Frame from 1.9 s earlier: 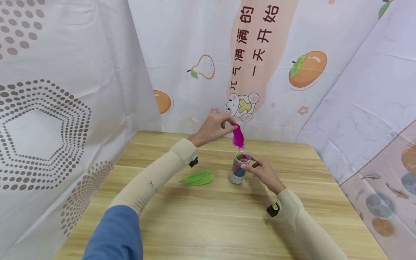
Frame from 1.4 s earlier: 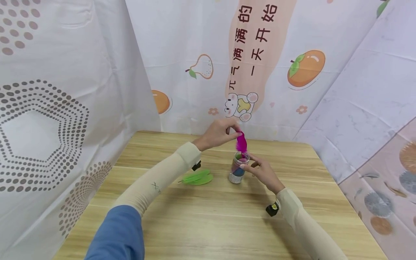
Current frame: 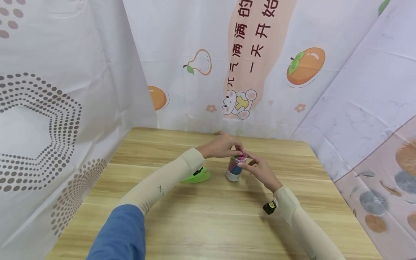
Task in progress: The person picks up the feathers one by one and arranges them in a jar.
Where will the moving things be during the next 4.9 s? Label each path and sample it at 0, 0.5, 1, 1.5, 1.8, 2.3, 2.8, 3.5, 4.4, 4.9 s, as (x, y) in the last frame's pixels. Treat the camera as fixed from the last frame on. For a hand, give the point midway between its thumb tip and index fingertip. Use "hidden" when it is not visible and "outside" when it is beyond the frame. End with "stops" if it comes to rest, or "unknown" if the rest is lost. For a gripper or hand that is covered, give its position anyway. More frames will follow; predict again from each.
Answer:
long green feather: (198, 175) (198, 175) (198, 175) (198, 175) (198, 175) (198, 175) (198, 175) (194, 175) (189, 176) (187, 173)
left hand: (242, 156) (241, 153) (231, 151) (222, 154) (218, 156) (212, 162) (206, 166) (197, 175) (193, 174) (193, 170)

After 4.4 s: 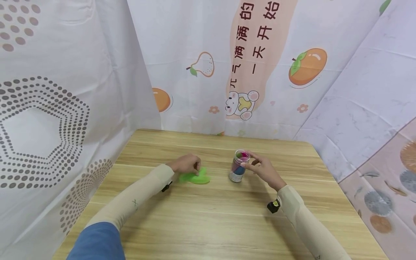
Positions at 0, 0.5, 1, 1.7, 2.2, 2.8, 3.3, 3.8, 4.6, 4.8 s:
long green feather: (192, 175) (191, 172) (192, 172) (195, 164) (196, 159) (201, 155) (205, 151) (210, 145) (228, 134) (231, 133)
left hand: (196, 174) (197, 170) (198, 167) (198, 155) (198, 150) (201, 147) (204, 143) (209, 136) (224, 128) (227, 127)

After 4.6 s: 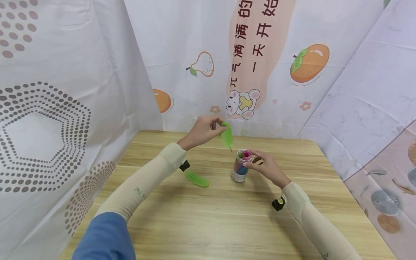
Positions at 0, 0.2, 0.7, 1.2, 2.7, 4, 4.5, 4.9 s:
long green feather: (227, 134) (230, 133) (238, 136) (242, 143) (246, 154) hidden hidden hidden
left hand: (225, 127) (227, 126) (236, 130) (241, 140) (247, 154) (232, 151) (217, 161) (209, 173)

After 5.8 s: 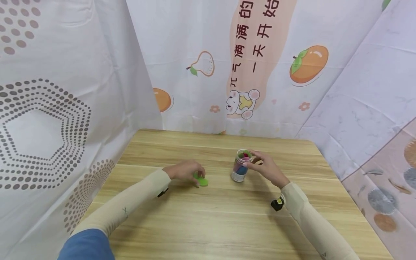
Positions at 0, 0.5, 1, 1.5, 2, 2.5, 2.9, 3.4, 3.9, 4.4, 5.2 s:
short green feather: (201, 181) (200, 182) (194, 180) (194, 178) (199, 172) (206, 166) (211, 158) (218, 152) (227, 144) (234, 140) (243, 152)
left hand: (199, 185) (198, 186) (200, 181) (200, 175) (204, 166) (208, 158) (210, 152) (216, 145) (224, 137) (229, 132) (240, 147)

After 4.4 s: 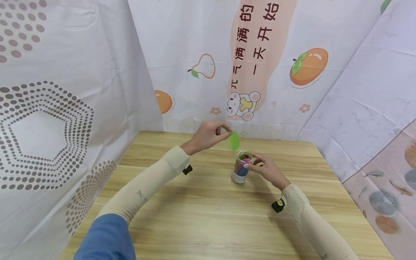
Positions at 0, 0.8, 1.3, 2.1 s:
short green feather: (235, 141) (243, 153) (241, 159) (239, 163)
left hand: (230, 134) (241, 148) (239, 155) (242, 160)

